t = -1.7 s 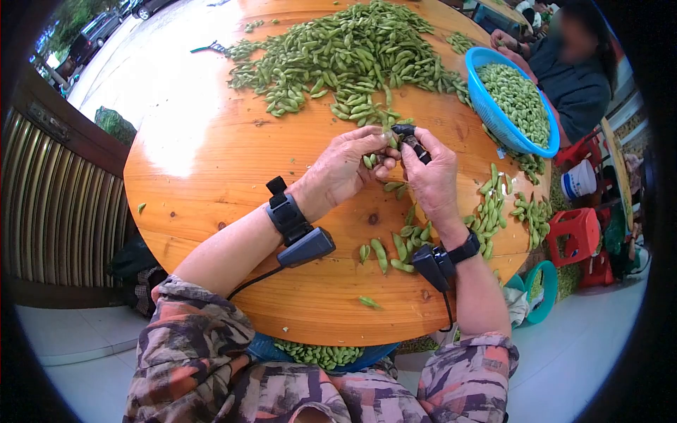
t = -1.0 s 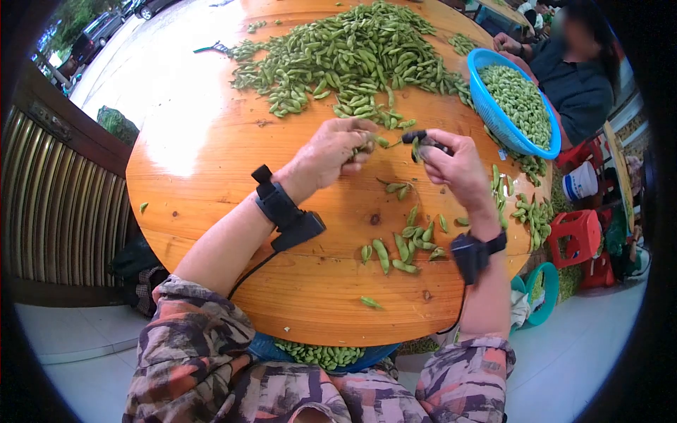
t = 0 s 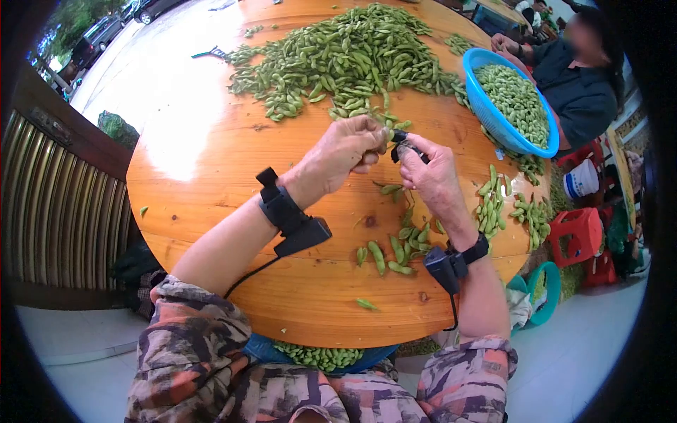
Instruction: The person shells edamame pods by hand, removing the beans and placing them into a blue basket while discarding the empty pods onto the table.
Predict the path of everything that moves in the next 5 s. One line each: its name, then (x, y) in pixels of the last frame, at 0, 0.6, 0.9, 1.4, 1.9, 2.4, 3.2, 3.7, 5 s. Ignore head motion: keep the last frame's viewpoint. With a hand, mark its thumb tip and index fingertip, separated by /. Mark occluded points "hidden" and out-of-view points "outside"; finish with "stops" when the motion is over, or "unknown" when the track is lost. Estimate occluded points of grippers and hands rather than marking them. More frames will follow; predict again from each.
green edamame pod: (388, 135) (378, 154) (383, 156) (386, 187) (393, 190) hidden hidden hidden hidden
bunch of green edamame pods: hidden hidden hidden hidden hidden hidden (395, 131) (396, 155) (396, 155)
left hand: (385, 131)/(383, 138) (375, 154)/(373, 160) (372, 146)/(383, 154) (389, 187)/(375, 198) (374, 157)/(382, 164) (353, 173)/(358, 163) (394, 138)/(392, 132) (390, 161)/(386, 158) (394, 151)/(397, 148)
right hand: (401, 150)/(389, 144) (393, 160)/(378, 152) (400, 157)/(384, 148) (401, 182)/(389, 184) (413, 183)/(404, 189) (408, 166)/(399, 149) (436, 156)/(433, 153) (401, 157)/(395, 162) (408, 157)/(392, 152)

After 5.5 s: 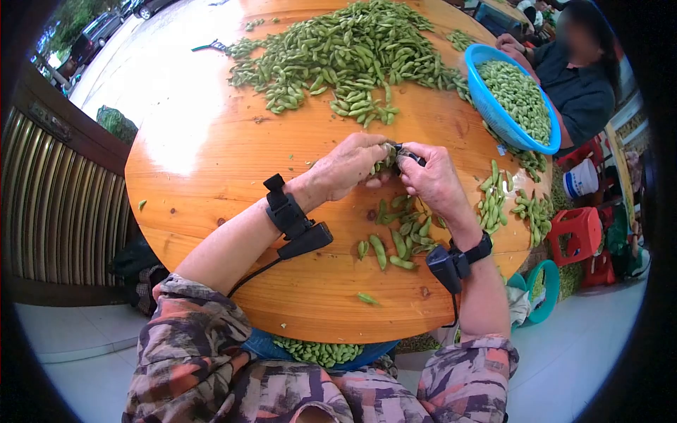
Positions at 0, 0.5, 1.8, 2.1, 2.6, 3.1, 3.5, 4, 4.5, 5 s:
bunch of green edamame pods: hidden hidden (380, 109) (399, 130) (400, 145) (396, 145) (395, 146) (406, 145) (398, 149) (392, 150)
left hand: (391, 150)/(397, 162) (384, 147)/(401, 143) (374, 116)/(377, 108) (397, 135)/(400, 139) (392, 153)/(392, 155) (388, 149)/(388, 155) (387, 151)/(386, 156) (396, 145)/(391, 154) (403, 143)/(392, 159) (388, 144)/(391, 161)
right hand: (401, 162)/(393, 166) (399, 157)/(399, 153) (414, 190)/(403, 185) (420, 140)/(406, 133) (411, 150)/(397, 141) (409, 153)/(397, 146) (408, 157)/(396, 147) (421, 151)/(404, 144) (406, 156)/(395, 156) (411, 147)/(399, 145)

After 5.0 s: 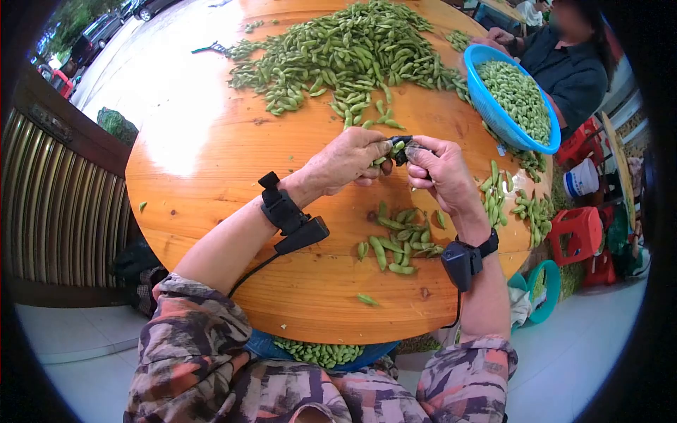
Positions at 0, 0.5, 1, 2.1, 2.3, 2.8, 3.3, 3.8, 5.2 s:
bunch of green edamame pods: (391, 151) (399, 137) (405, 134) (391, 139) (395, 143) (393, 144) (383, 143) (393, 150) (401, 141)
left hand: (387, 145)/(390, 162) (388, 137)/(395, 143) (389, 129)/(374, 150) (389, 137)/(384, 149) (393, 144)/(390, 158) (394, 142)/(399, 157) (388, 136)/(387, 144) (392, 142)/(390, 159) (392, 130)/(399, 136)
right hand: (410, 147)/(398, 146) (413, 140)/(402, 136) (420, 139)/(410, 135) (406, 149)/(402, 140) (403, 153)/(401, 142) (409, 145)/(406, 137) (402, 147)/(398, 131) (407, 147)/(402, 126) (422, 139)/(410, 125)

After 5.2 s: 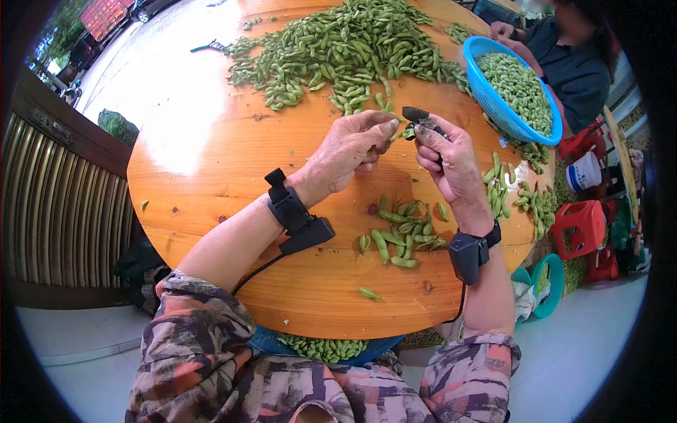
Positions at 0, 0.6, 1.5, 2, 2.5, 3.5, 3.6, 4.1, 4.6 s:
bunch of green edamame pods: (401, 132) (387, 140) (394, 135) (396, 134) (402, 135) (397, 132) (398, 133) (393, 142) (393, 138)
left hand: (391, 122)/(399, 128) (387, 127)/(389, 131) (393, 134)/(392, 143) (396, 130)/(390, 141) (392, 127)/(397, 137) (390, 127)/(387, 140) (387, 125)/(388, 142) (398, 137)/(390, 150) (392, 128)/(394, 145)
right hand: (421, 130)/(410, 116) (428, 129)/(418, 123) (408, 139)/(396, 133) (414, 137)/(399, 131) (424, 134)/(406, 124) (406, 137)/(393, 134) (407, 139)/(394, 133) (405, 150)/(392, 152) (410, 141)/(399, 143)

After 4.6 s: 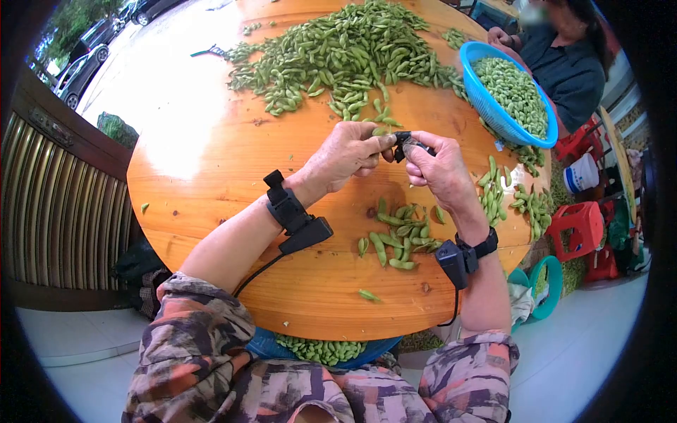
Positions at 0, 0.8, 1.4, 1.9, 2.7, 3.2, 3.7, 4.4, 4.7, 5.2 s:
bunch of green edamame pods: (390, 143) (389, 150) (383, 167) (382, 189) hidden hidden hidden hidden hidden hidden
bunch of green edamame pods: hidden hidden hidden hidden (366, 119) (397, 135) (395, 138) (392, 137) (385, 140) (389, 143)
left hand: (389, 134)/(391, 150) (392, 144)/(398, 158) (392, 150)/(395, 156) (400, 174)/(411, 181) (369, 125)/(359, 122) (395, 134)/(393, 147) (389, 139)/(385, 152) (387, 135)/(384, 158) stops
right hand: (407, 146)/(397, 148) (407, 145)/(396, 136) (407, 146)/(401, 130) (431, 127)/(420, 121) (437, 137)/(441, 128) (411, 141)/(398, 136) (406, 145)/(393, 137) (402, 145)/(391, 147) stops

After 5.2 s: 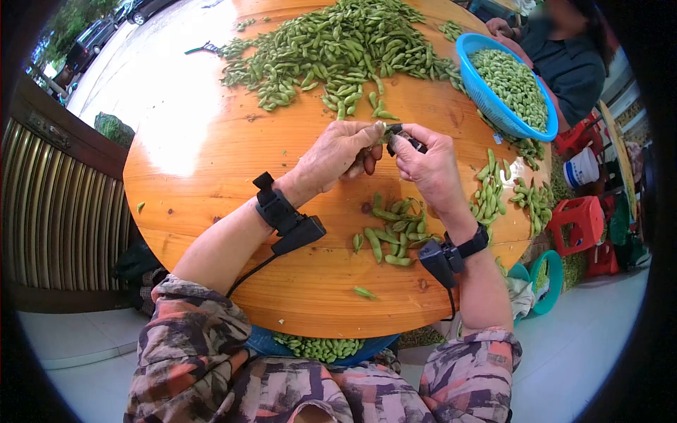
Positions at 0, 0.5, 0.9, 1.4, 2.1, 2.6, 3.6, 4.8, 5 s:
bunch of green edamame pods: hidden hidden hidden hidden (377, 103) (397, 127) (395, 127) (380, 141) (375, 148)
left hand: (380, 126)/(377, 153) (381, 134)/(391, 146) (379, 136)/(391, 143) (376, 138)/(384, 145) (390, 109)/(385, 105) (391, 120)/(393, 133) (385, 124)/(387, 137) (370, 135)/(384, 138) (376, 127)/(396, 133)
right hand: (394, 139)/(387, 141) (395, 140)/(397, 133) (399, 137)/(397, 132) (398, 138)/(398, 130) (436, 134)/(427, 138) (414, 131)/(399, 127) (405, 135)/(390, 127) (394, 146)/(392, 138) (427, 134)/(424, 131)

